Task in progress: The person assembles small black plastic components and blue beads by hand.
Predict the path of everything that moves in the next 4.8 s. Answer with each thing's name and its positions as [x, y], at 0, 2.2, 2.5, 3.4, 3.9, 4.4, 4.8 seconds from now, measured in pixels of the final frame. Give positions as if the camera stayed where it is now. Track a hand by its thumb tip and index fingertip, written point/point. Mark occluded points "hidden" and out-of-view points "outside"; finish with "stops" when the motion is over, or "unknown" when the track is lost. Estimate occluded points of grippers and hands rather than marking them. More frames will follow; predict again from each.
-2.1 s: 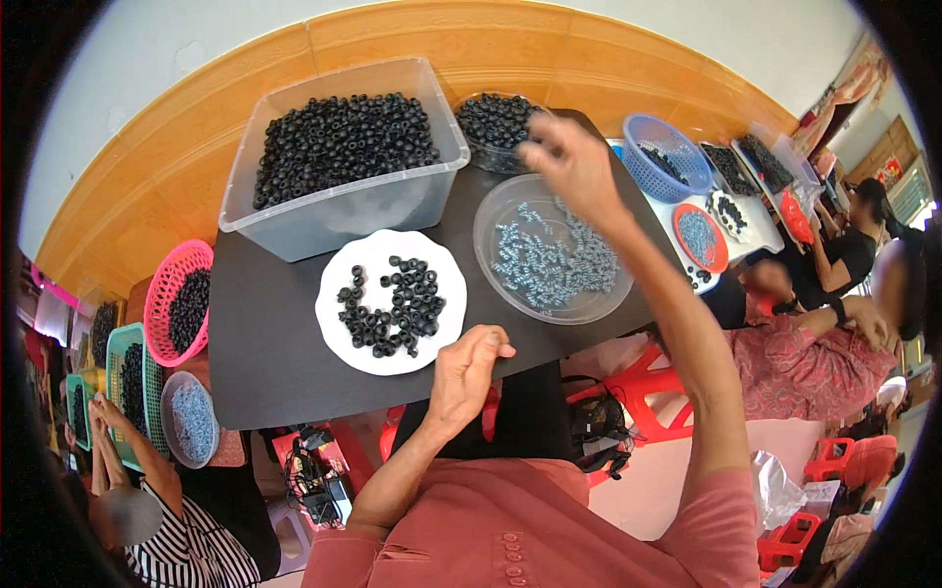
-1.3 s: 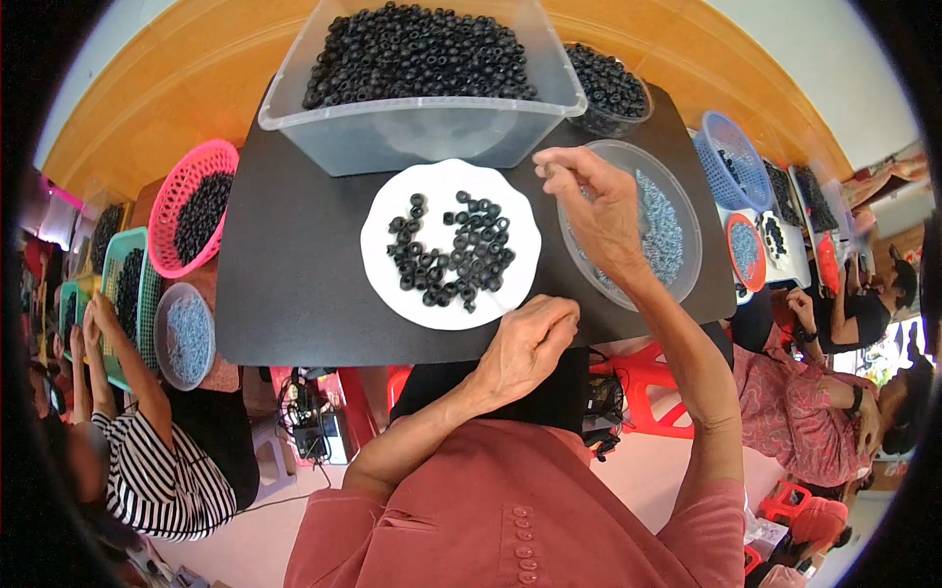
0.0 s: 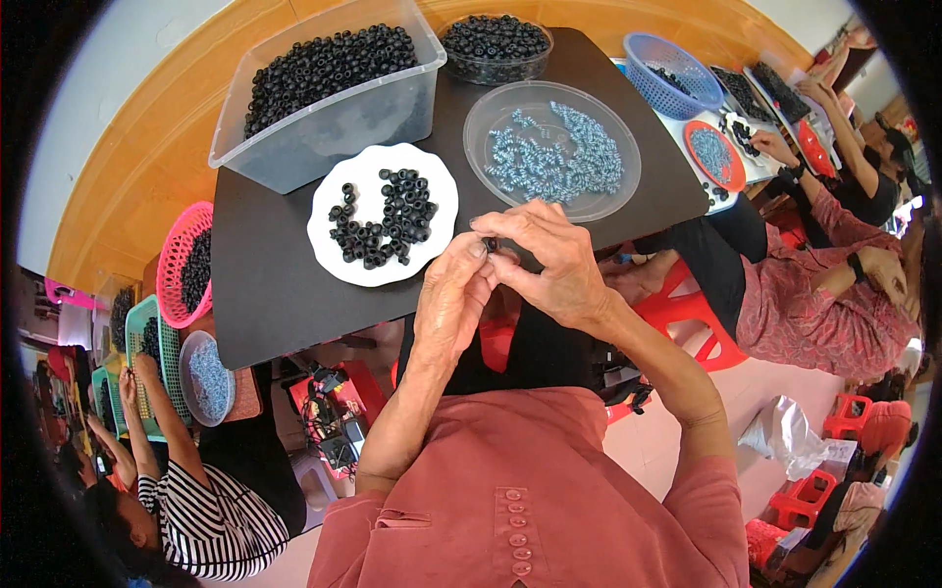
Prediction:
black plastic barrel: [490, 244] [498, 250] [501, 252] [517, 261] [519, 265] [510, 263] [494, 255]
small black plastic plunger: hidden hidden hidden hidden hidden [446, 201] [506, 253]
left hand: [473, 243]/[495, 233] [487, 251]/[506, 247] [490, 254]/[510, 250] [504, 262]/[520, 264] [511, 270]/[522, 271] [497, 266]/[513, 260] [483, 258]/[501, 253]
right hand: [500, 256]/[482, 224] [515, 248]/[508, 241] [515, 246]/[506, 239] [482, 223]/[474, 212] [404, 206]/[391, 201] [452, 207]/[443, 194] [519, 260]/[508, 244]

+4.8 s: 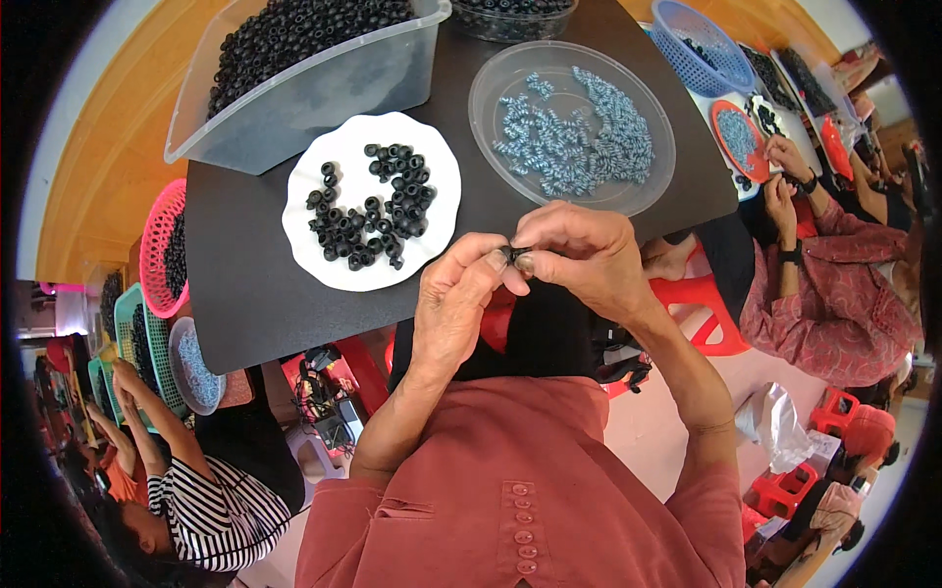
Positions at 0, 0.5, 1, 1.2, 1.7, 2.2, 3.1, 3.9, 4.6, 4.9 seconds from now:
black plastic barrel: [505, 253] [511, 252] [517, 257] [515, 257] [526, 259] [532, 258] [535, 254] hidden hidden hidden
left hand: [492, 256]/[513, 249] [496, 252]/[516, 244] [497, 252]/[523, 253] [496, 253]/[524, 254] [508, 260]/[536, 253] [512, 259]/[533, 245] [517, 251]/[539, 253] [521, 242]/[537, 248] [539, 260]/[545, 250] [537, 257]/[543, 247]
right hand: [534, 261]/[522, 243] [540, 264]/[527, 249] [543, 264]/[535, 250] [545, 264]/[534, 251] [550, 269]/[534, 239] [529, 276]/[521, 227] [529, 267]/[530, 224] outside [408, 179]/[378, 173] [396, 180]/[371, 179]

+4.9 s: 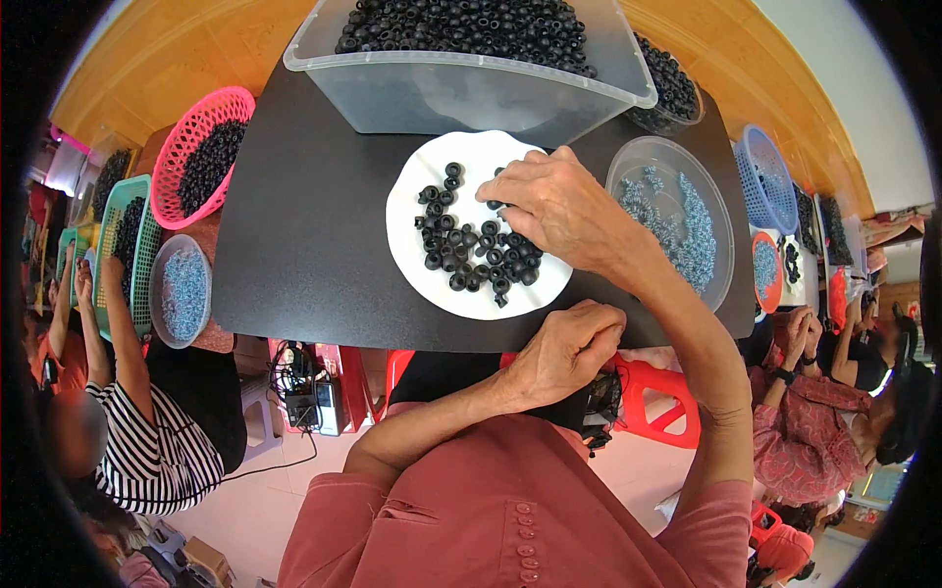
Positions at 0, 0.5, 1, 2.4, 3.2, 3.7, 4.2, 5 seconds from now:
black plastic barrel: hidden [509, 199] hidden [582, 322] [587, 327] [574, 320] stops
left hand: [611, 333]/[617, 326] [619, 329]/[617, 326] [602, 329]/[609, 328] [571, 336]/[579, 313] [574, 340]/[583, 321] [568, 331]/[572, 312] [568, 329]/[576, 316] [576, 326]/[584, 313]
right hand: [511, 212]/[489, 200] [522, 212]/[508, 196] [611, 294]/[606, 279] [597, 333]/[601, 318] [594, 329]/[595, 321] [584, 331]/[590, 319] [593, 338]/[599, 328] [667, 205]/[665, 197]

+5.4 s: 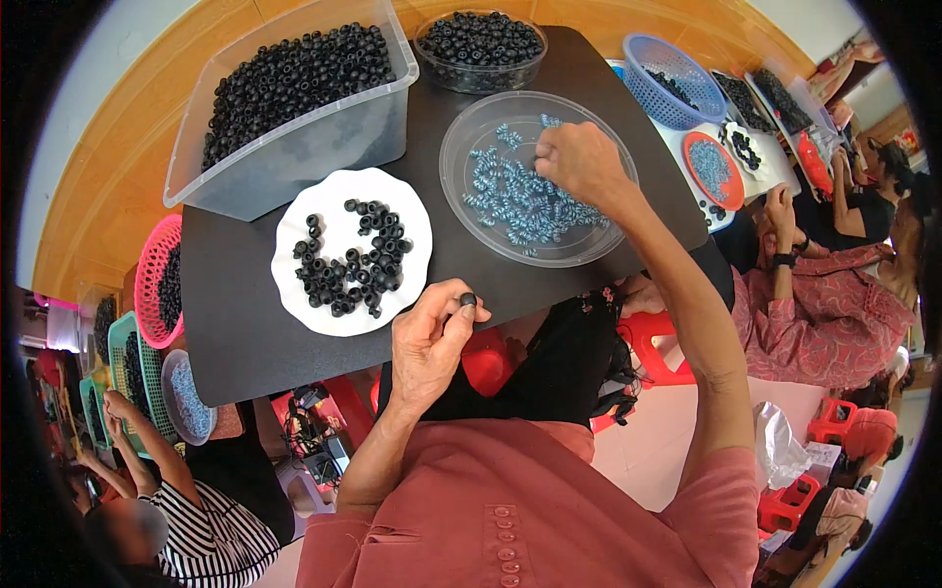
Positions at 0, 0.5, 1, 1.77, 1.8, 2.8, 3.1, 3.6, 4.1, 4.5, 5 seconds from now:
black plastic barrel: [467, 300] [458, 289] [457, 289] [476, 307] [477, 306] [453, 297] stops
left hand: [467, 307]/[473, 295] [456, 295]/[467, 285] [451, 292]/[465, 287] [471, 317]/[475, 301] [472, 318]/[477, 303] [444, 301]/[462, 294] [435, 298]/[456, 291] [443, 300]/[458, 290] stops
right hand: [544, 161]/[549, 155] [502, 214]/[493, 207] [473, 293]/[471, 282] [374, 235]/[367, 229] [373, 236]/[368, 231] [474, 298]/[457, 286] [478, 292]/[466, 281] [474, 292]/[463, 283] [475, 295]/[460, 283] [480, 298]/[465, 287] [472, 298]/[464, 286]

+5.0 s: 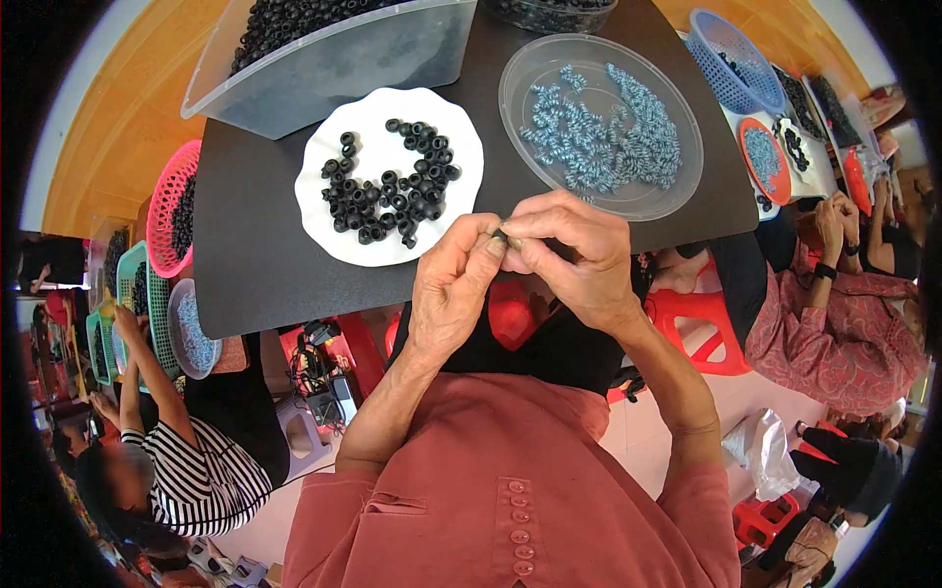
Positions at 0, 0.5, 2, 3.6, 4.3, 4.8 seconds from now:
black plastic barrel: [499, 235] [502, 233] [524, 243] hidden hidden hidden
black plastic barrel: hidden hidden hidden hidden [376, 149] [489, 185]
left hand: [495, 239]/[508, 231] [494, 236]/[514, 228] [506, 243]/[536, 249] [533, 248]/[538, 250] [537, 249]/[541, 250] [500, 237]/[527, 239]
right hand: [521, 241]/[516, 227] [526, 241]/[517, 220] [519, 263]/[521, 215] [432, 127]/[414, 112] [393, 157]/[376, 145] [505, 198]/[492, 169]

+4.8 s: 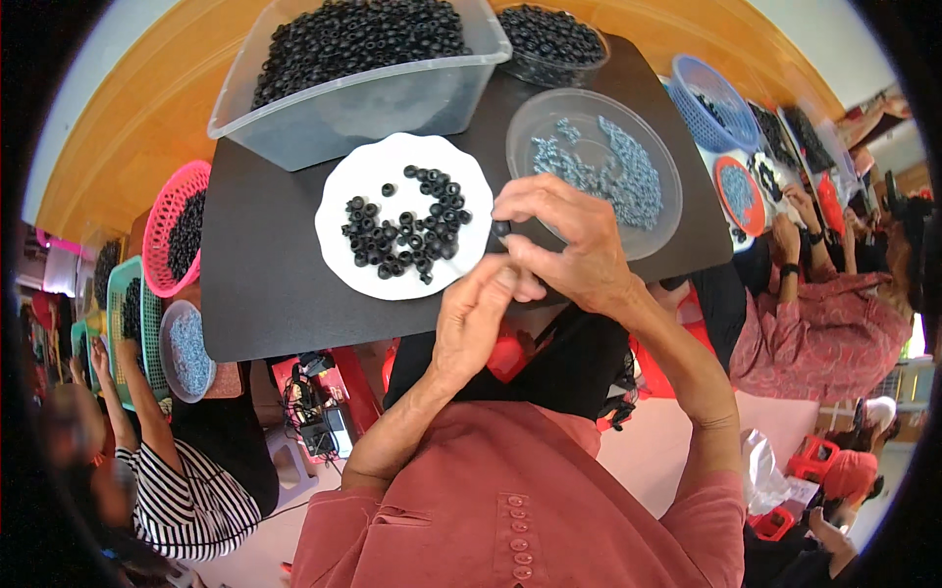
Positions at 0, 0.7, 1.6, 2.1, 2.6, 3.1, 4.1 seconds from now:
black plastic barrel: [502, 228] [535, 281] [536, 282] [533, 290] [530, 282] [521, 268] [514, 269]
left hand: [509, 274]/[530, 276] [526, 292]/[542, 266] [522, 277]/[550, 280] [512, 286]/[533, 284] [520, 283]/[538, 280] [505, 268]/[529, 264] [498, 269]/[523, 264]
right hand: [515, 239]/[506, 214] [543, 296]/[544, 267] [534, 294]/[542, 267] [545, 293]/[553, 270] [583, 147]/[574, 138] [556, 217]/[547, 206] [528, 267]/[524, 260]

